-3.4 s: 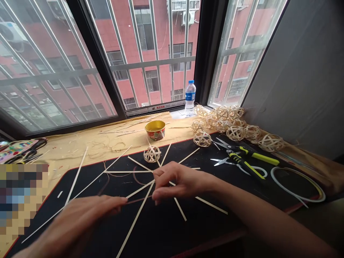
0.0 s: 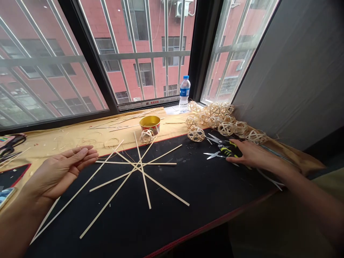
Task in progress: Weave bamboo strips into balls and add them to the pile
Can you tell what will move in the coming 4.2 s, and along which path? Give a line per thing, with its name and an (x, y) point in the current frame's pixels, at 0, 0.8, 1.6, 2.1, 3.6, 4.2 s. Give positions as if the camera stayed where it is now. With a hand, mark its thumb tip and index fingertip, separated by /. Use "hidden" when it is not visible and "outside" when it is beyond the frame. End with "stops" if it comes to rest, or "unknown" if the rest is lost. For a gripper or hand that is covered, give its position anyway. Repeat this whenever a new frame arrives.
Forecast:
yellow and black shears: (228, 149) (156, 180) (141, 176) (142, 178) (149, 162) (160, 171)
long thin brown cord: (110, 150) (116, 174) (109, 167) (112, 178) (112, 166) (108, 178)
left hand: (85, 155)/(91, 147) (107, 174)/(118, 149) (107, 163)/(107, 149) (110, 175)/(123, 160) (124, 146)/(121, 151) (129, 158)/(132, 164)
right hand: (227, 156)/(229, 142) (175, 201)/(165, 199) (155, 200)/(145, 195) (154, 205)/(142, 197) (166, 184)/(147, 176) (177, 202)/(153, 190)

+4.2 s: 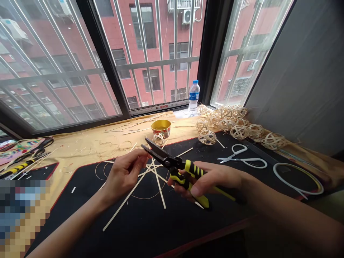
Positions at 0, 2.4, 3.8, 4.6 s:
woven bamboo ball: (159, 140) (159, 140) (163, 139) (169, 148)
yellow and black shears: (180, 168) (249, 151) stops
long thin brown cord: (126, 176) (103, 172) stops
short thin brown cord: hidden (209, 182) (180, 160) (177, 164)
right hand: (196, 198)/(171, 188) (183, 118)/(169, 116) (180, 136)/(182, 142) (177, 142)/(179, 146)

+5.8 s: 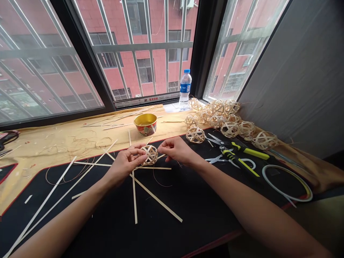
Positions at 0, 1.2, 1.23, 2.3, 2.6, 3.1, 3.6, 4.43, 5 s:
woven bamboo ball: (149, 155) (150, 159) (150, 159) (144, 150) (142, 163) (143, 184) (128, 189) (126, 195) (128, 188)
short thin brown cord: (155, 172) (154, 173) (154, 173) (135, 144) (137, 150) (140, 160) (136, 159) (130, 162) (131, 159)
left hand: (151, 156)/(150, 157) (148, 160)/(154, 158) (148, 161)/(154, 159) (95, 123)/(94, 125) (103, 131)/(103, 132) (120, 140)/(119, 141) (132, 148)/(130, 147) (118, 144)/(123, 140) (123, 142)/(124, 142)
right hand: (158, 151)/(160, 155) (152, 156)/(155, 160) (152, 156)/(154, 160) (164, 133)/(172, 143) (185, 113)/(181, 125) (154, 133)/(156, 126) (143, 138)/(149, 144) (135, 154)/(139, 157) (137, 154)/(139, 158)

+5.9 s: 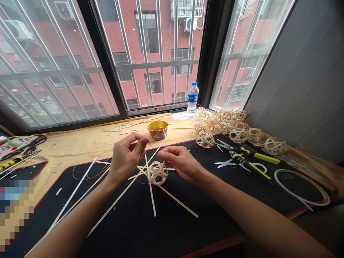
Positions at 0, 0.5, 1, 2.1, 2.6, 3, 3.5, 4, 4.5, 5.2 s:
short thin brown cord: (153, 154) (156, 152) (162, 152) (159, 151) (158, 151) (158, 150) (157, 152) (160, 151) stops
left hand: (153, 138)/(149, 145) (161, 145)/(158, 152) (166, 151)/(166, 153) (160, 145)/(159, 146) (158, 143)/(157, 144) (159, 143)/(157, 145) (157, 148)/(156, 152) (161, 149)/(159, 154) (160, 150)/(163, 151) (161, 150)/(163, 150)
right hand: (157, 154)/(161, 160) (155, 159)/(156, 152) (162, 148)/(165, 150) (162, 149)/(161, 152) (160, 151)/(162, 156) (158, 153)/(161, 159) (157, 157)/(159, 162) (163, 152)/(165, 156) (163, 148)/(167, 154) (160, 150)/(162, 152)

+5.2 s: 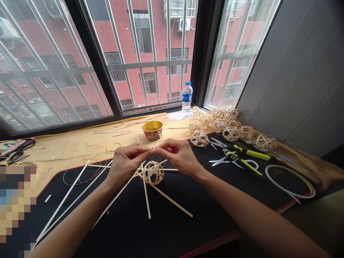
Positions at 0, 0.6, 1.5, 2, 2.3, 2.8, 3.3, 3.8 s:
left hand: (153, 152)/(156, 151) (154, 155)/(156, 157) (157, 155)/(154, 160) (158, 154)/(157, 159) (160, 153)/(158, 158) (156, 152)/(155, 150) (159, 154)/(157, 153) (156, 154)/(155, 153)

